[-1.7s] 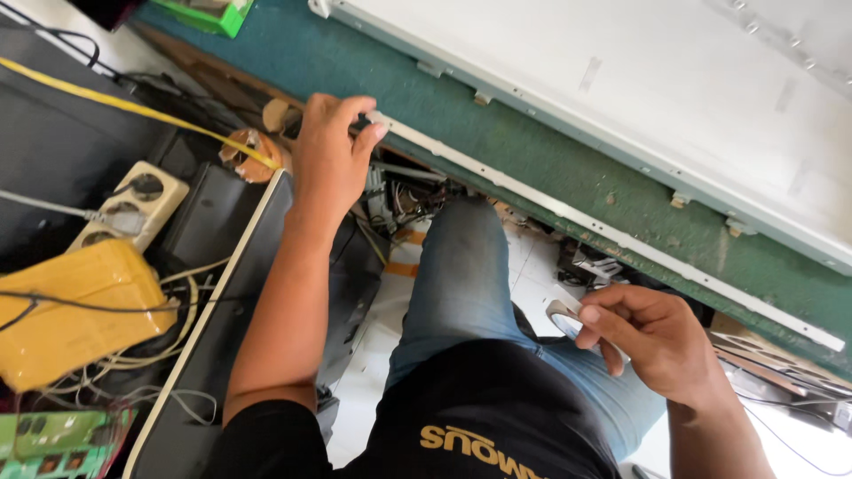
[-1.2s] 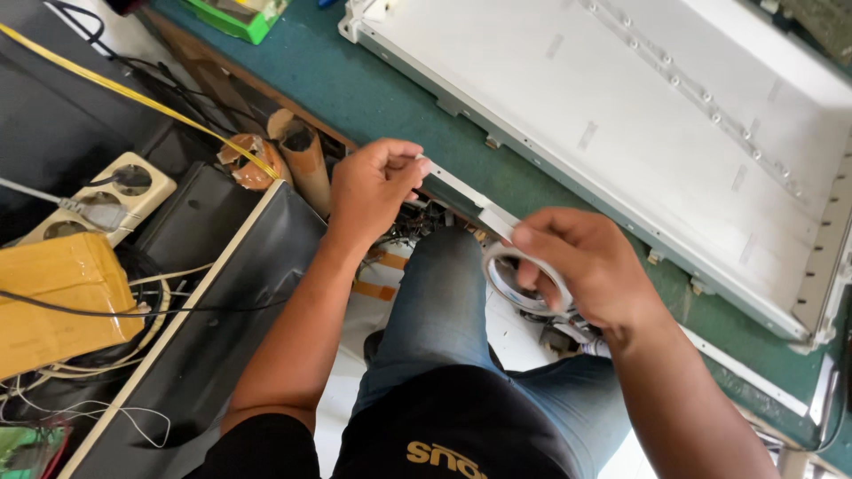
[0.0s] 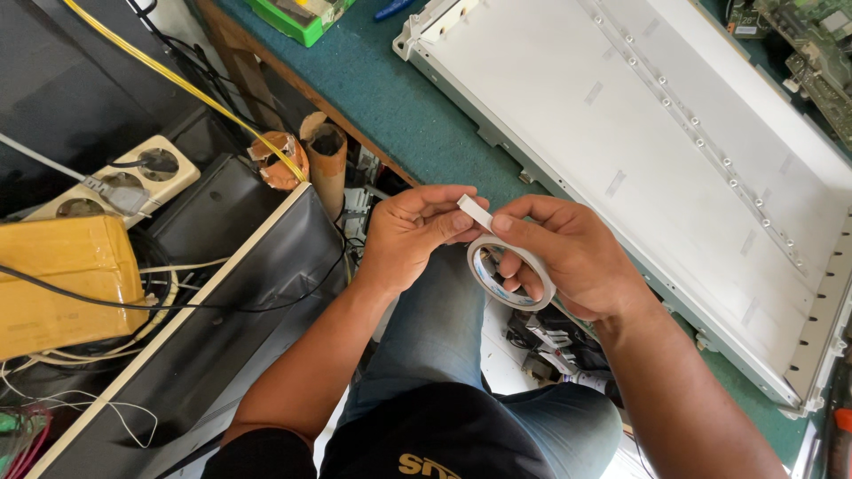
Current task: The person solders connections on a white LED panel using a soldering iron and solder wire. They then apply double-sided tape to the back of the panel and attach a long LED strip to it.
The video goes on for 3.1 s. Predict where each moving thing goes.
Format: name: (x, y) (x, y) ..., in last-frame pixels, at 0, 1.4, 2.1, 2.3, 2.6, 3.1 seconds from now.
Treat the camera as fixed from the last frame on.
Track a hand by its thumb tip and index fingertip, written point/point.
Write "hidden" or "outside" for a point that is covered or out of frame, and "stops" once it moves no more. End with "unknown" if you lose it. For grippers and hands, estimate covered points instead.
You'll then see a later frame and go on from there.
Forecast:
long white LED strip: hidden hidden hidden hidden (806, 464) (738, 413)
left hand: (474, 227)/(474, 198) (471, 224)/(472, 194) (472, 228)/(472, 196) (467, 225)/(469, 197) (461, 207)/(468, 195) (464, 195)/(467, 188)

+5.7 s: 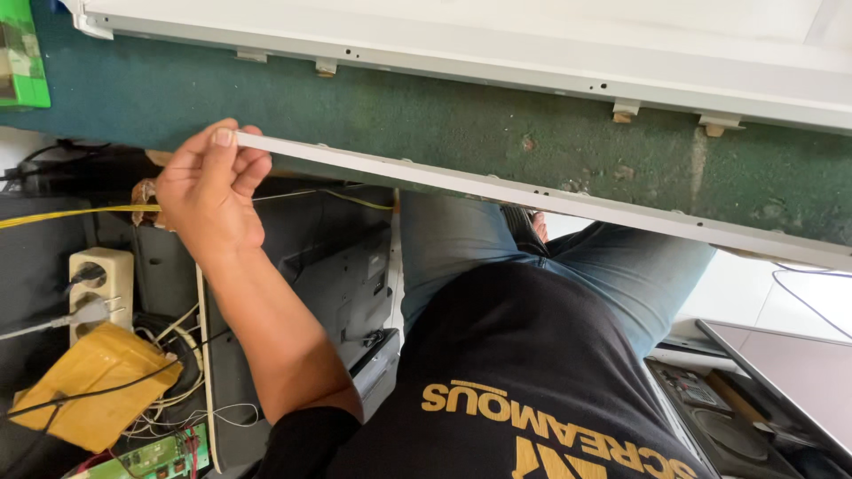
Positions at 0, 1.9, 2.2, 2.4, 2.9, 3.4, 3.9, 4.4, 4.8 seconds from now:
long white LED strip: (546, 198) (528, 218) (524, 221) (520, 220) (500, 210) (522, 215) (528, 215) (572, 203) (558, 214)

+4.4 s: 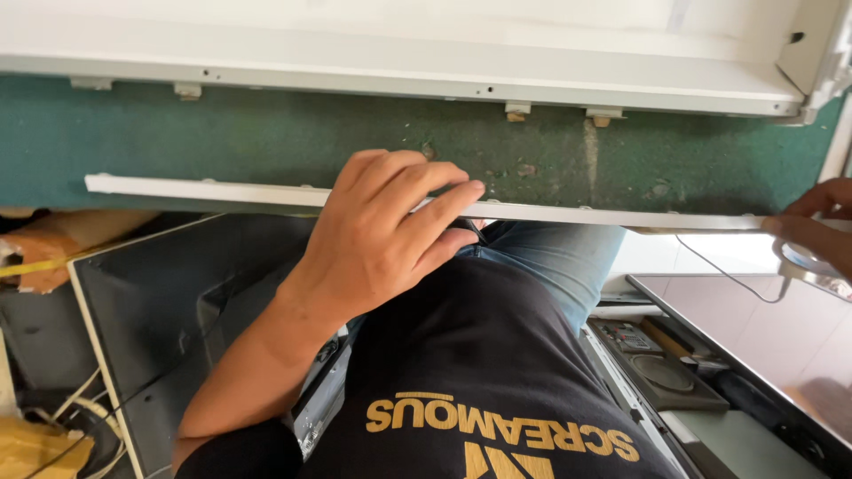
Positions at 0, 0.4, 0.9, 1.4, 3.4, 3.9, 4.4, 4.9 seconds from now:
white double-sided tape roll: (807, 259) (811, 254) (811, 254) (813, 254) (825, 241) outside (845, 250) outside
long white LED strip: (479, 209) (480, 208) (476, 204) (474, 203) (459, 190) (474, 181) (503, 185) (485, 232)
left hand: (482, 230)/(473, 200) (472, 215)/(469, 206) (473, 212)/(470, 204) (465, 203)/(467, 217) (273, 256)/(203, 161) (605, 288)/(631, 212) (698, 291)/(740, 218) (751, 246)/(776, 232)

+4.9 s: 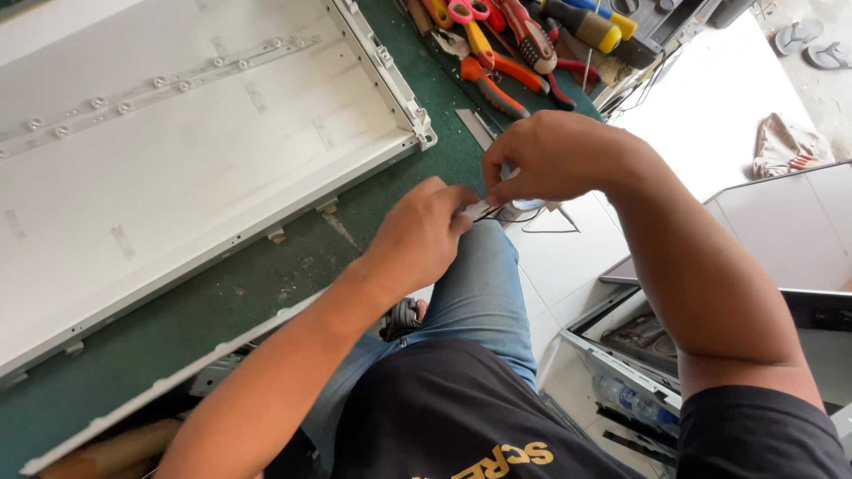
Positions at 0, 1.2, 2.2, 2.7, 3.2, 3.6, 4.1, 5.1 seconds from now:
white double-sided tape roll: (527, 200) (392, 261) (280, 239) (188, 270) (188, 263) (212, 253) (219, 255) (292, 258)
long white LED strip: (266, 326) (355, 393) (300, 401) (279, 432) (277, 425) (288, 417) (292, 419) (304, 423)
silver cutter blade: (474, 128) (474, 128) (476, 150) (482, 143) (490, 138) (371, 252) (356, 249) (451, 189)
left hand: (467, 227)/(476, 210) (378, 302)/(391, 296) (310, 299)/(319, 291) (311, 285)/(320, 275) (311, 279)/(313, 273) (325, 274)/(330, 270) (335, 277)/(333, 268) (343, 296)/(347, 292)
right hand: (486, 207)/(500, 203) (341, 225)/(335, 253) (477, 191)/(486, 180) (509, 164)/(507, 137) (514, 159)/(512, 151) (400, 261)/(390, 266) (393, 251)/(376, 263) (467, 195)/(456, 186)

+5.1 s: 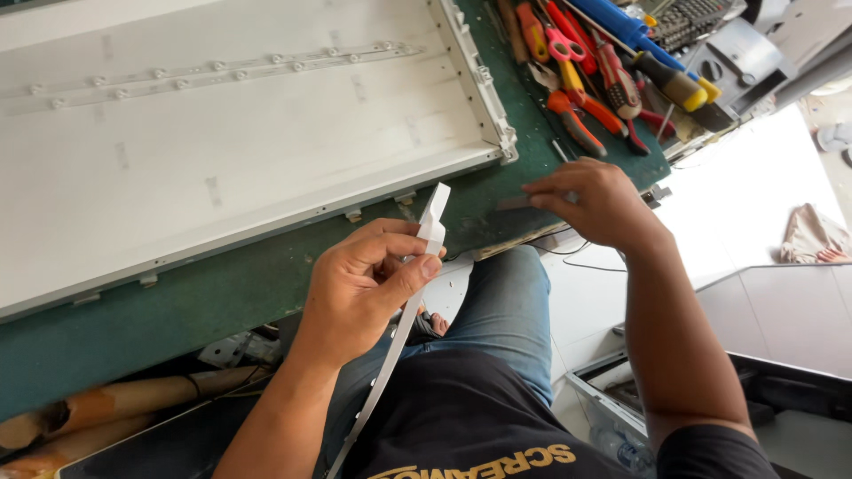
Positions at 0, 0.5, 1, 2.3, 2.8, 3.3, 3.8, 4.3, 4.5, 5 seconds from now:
white double-sided tape roll: (433, 218) (502, 242) (521, 215) (556, 164) (514, 194) stops
long white LED strip: (379, 379) (394, 396) (391, 430) hidden (144, 324) (237, 338) (317, 272) (271, 126) (215, 111) (234, 128)
silver cutter blade: (519, 202) (511, 203) (502, 203) stops
left hand: (434, 271)/(437, 268) (477, 296)/(470, 289) (481, 321)/(482, 316) (293, 269)/(320, 284) outside outside (28, 314)/(1, 280) (116, 294)/(123, 275) (138, 276)/(140, 265) (133, 304)/(114, 269)
right hand: (536, 210)/(526, 200) (489, 232)/(468, 228) (531, 167)/(522, 170) (577, 163)/(595, 192) unknown

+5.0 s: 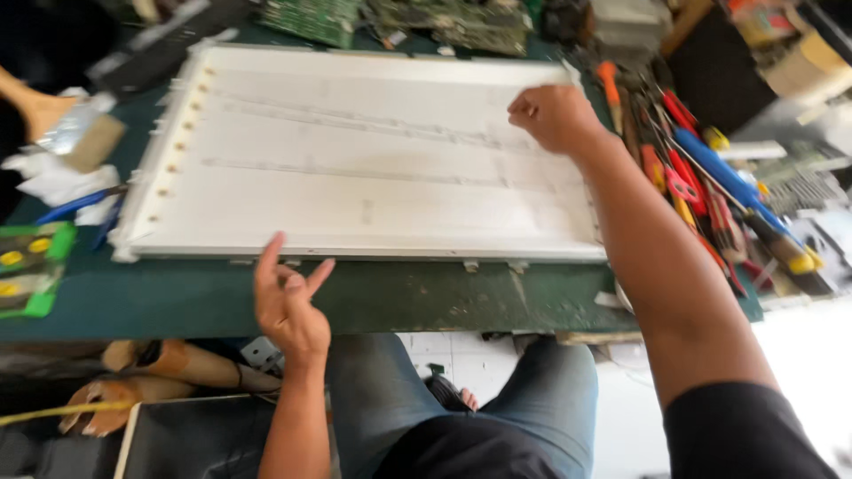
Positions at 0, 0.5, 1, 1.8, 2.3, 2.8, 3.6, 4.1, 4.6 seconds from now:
white double-sided tape roll: (623, 295) (623, 295) (623, 295) (623, 295) (623, 295) (667, 276) (517, 385) (497, 382) (497, 385)
long white LED strip: (379, 129) (376, 126) (375, 125) (416, 300) (357, 292) (391, 301) stops
left hand: (288, 285)/(284, 253) (284, 296)/(307, 258) (272, 290)/(294, 262) (287, 297)/(284, 261) (218, 313)/(196, 294) (311, 321)/(286, 303) (506, 402)/(508, 380) (476, 395)/(470, 361) (482, 405)/(479, 371)
right hand: (507, 129)/(509, 124) (538, 162)/(530, 149) (572, 161)/(563, 156) unknown

